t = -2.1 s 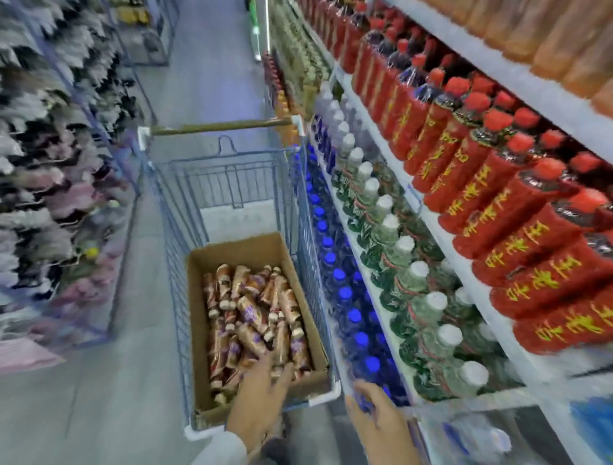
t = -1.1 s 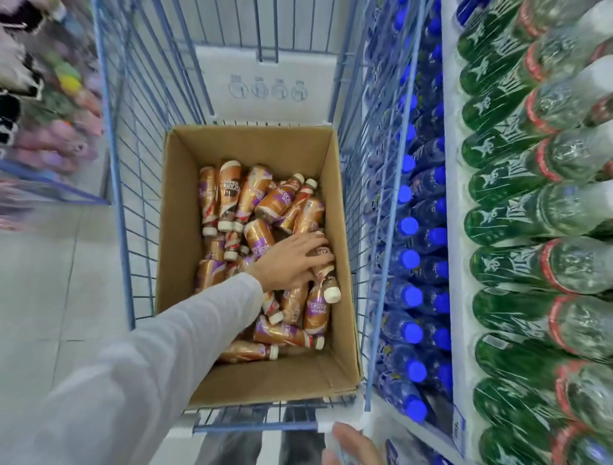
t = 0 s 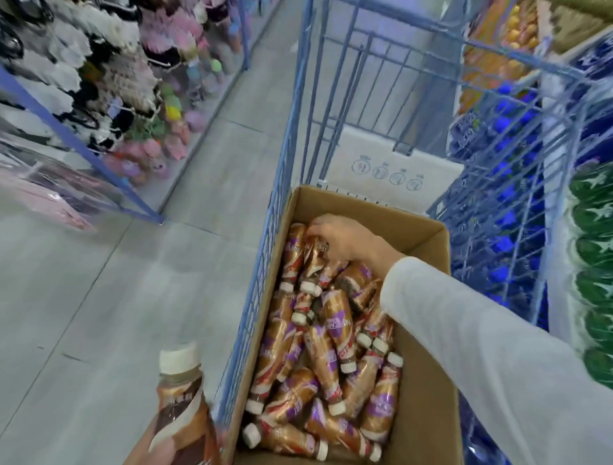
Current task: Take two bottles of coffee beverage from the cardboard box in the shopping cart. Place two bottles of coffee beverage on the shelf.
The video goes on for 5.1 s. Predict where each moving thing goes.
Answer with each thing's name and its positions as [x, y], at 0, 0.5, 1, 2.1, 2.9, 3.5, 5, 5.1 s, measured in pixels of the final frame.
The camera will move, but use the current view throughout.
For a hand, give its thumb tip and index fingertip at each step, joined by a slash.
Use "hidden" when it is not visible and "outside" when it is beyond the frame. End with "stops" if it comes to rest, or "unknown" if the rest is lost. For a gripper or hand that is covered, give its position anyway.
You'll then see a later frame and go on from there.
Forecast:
brown-label Nescafe coffee bottle: [314, 259] [308, 269] [534, 452] hidden hidden hidden hidden hidden
right hand: [329, 252]/[306, 231] [322, 265]/[302, 242] outside/[503, 411] unknown

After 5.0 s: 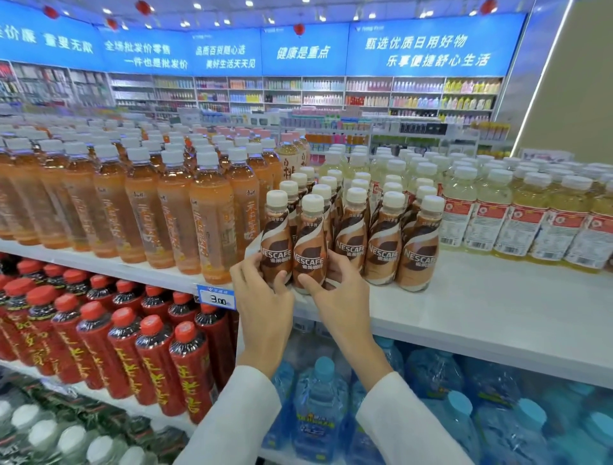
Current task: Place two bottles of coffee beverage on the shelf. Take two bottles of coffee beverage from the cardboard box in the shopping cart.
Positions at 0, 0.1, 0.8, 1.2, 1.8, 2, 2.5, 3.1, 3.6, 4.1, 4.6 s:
left hand: [282, 274]/[265, 257] [281, 275]/[264, 257] [276, 274]/[262, 255] [272, 316]/[255, 298] outside outside outside outside outside outside outside
right hand: [302, 275]/[322, 250] [301, 275]/[324, 250] [301, 275]/[325, 250] [311, 317]/[326, 286] outside outside outside outside outside outside outside

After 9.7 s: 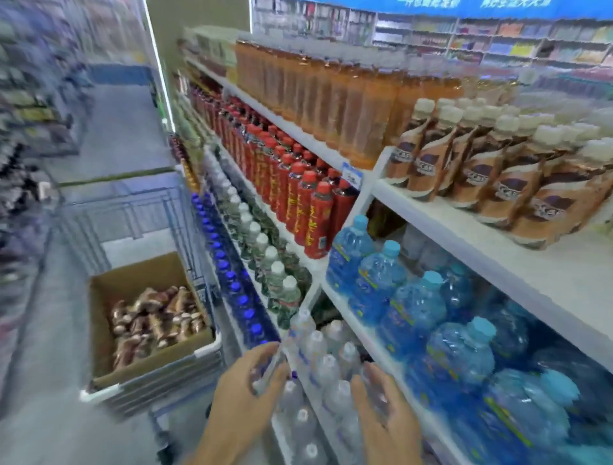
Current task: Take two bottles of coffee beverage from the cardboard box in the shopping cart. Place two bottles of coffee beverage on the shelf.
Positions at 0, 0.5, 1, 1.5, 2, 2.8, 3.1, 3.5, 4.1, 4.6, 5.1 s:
purple-label Nescafe coffee bottle: hidden [183, 335] [183, 335] [183, 335] [175, 329] [84, 332] [83, 323] [116, 267] [247, 262] [402, 345] outside
purple-label Nescafe coffee bottle: hidden [138, 367] [138, 367] [138, 367] [138, 367] [136, 374] [133, 353] [143, 274] [253, 266] [463, 396] outside
left hand: [286, 369]/[283, 349] [153, 368]/[151, 354] [139, 330]/[139, 324] [173, 318]/[171, 328] [178, 324]/[169, 331] [84, 324]/[85, 335] [81, 314]/[83, 326] [114, 262]/[120, 267] [242, 268]/[244, 267] [398, 356]/[399, 352] outside
right hand: [347, 383]/[354, 369] [206, 356]/[211, 346] [182, 320]/[188, 319] [201, 318]/[201, 314] [181, 320]/[182, 317] [150, 373]/[136, 361] [146, 360]/[142, 343] [132, 288]/[158, 287] [242, 274]/[265, 276] [432, 381]/[467, 405] outside

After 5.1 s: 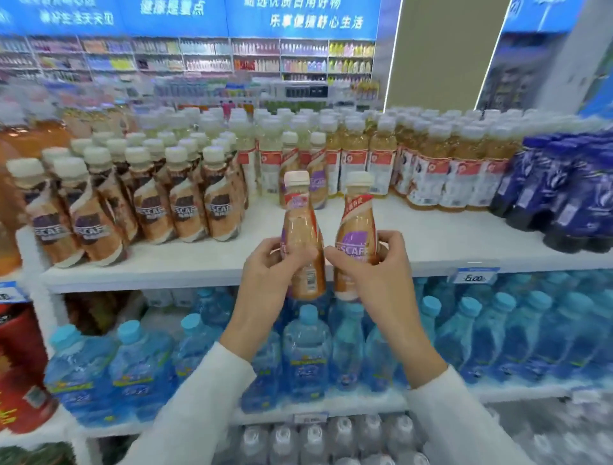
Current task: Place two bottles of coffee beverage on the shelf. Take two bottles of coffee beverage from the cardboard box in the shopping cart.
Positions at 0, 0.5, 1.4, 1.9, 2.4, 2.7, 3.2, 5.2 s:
purple-label Nescafe coffee bottle: [302, 237] [309, 205] [318, 203] [341, 183] [343, 173] [343, 172] [343, 170] hidden
purple-label Nescafe coffee bottle: [355, 237] [357, 206] [355, 203] [372, 184] [369, 173] [368, 172] [369, 171] hidden
left hand: [313, 249]/[302, 242] [323, 221]/[306, 206] [333, 226]/[308, 213] [353, 202]/[333, 192] [350, 191]/[332, 186] [350, 190]/[337, 185] [350, 188]/[334, 183] outside
right hand: [326, 243]/[359, 232] [332, 220]/[361, 202] [344, 239]/[362, 212] [361, 212]/[371, 193] [361, 200]/[368, 178] [362, 199]/[368, 177] [361, 197]/[373, 179] outside

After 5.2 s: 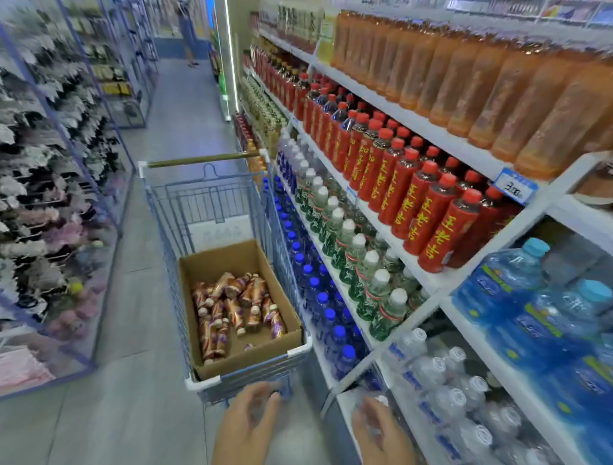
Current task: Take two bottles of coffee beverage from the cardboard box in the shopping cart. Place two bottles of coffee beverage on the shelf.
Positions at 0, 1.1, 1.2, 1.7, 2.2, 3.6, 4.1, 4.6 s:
purple-label Nescafe coffee bottle: hidden [261, 330] [261, 330] [261, 347] [181, 324] [358, 280] outside outside
purple-label Nescafe coffee bottle: hidden hidden hidden [222, 356] [231, 347] [438, 337] outside outside
left hand: [271, 392]/[268, 386] [246, 320]/[244, 318] [248, 328]/[248, 325] [256, 353]/[252, 345] [184, 326]/[187, 338] [360, 303]/[365, 300] outside outside
right hand: [337, 416]/[343, 402] [283, 311]/[284, 309] [283, 310]/[284, 310] [269, 325]/[270, 323] [228, 335]/[231, 341] [428, 334]/[444, 331] outside outside

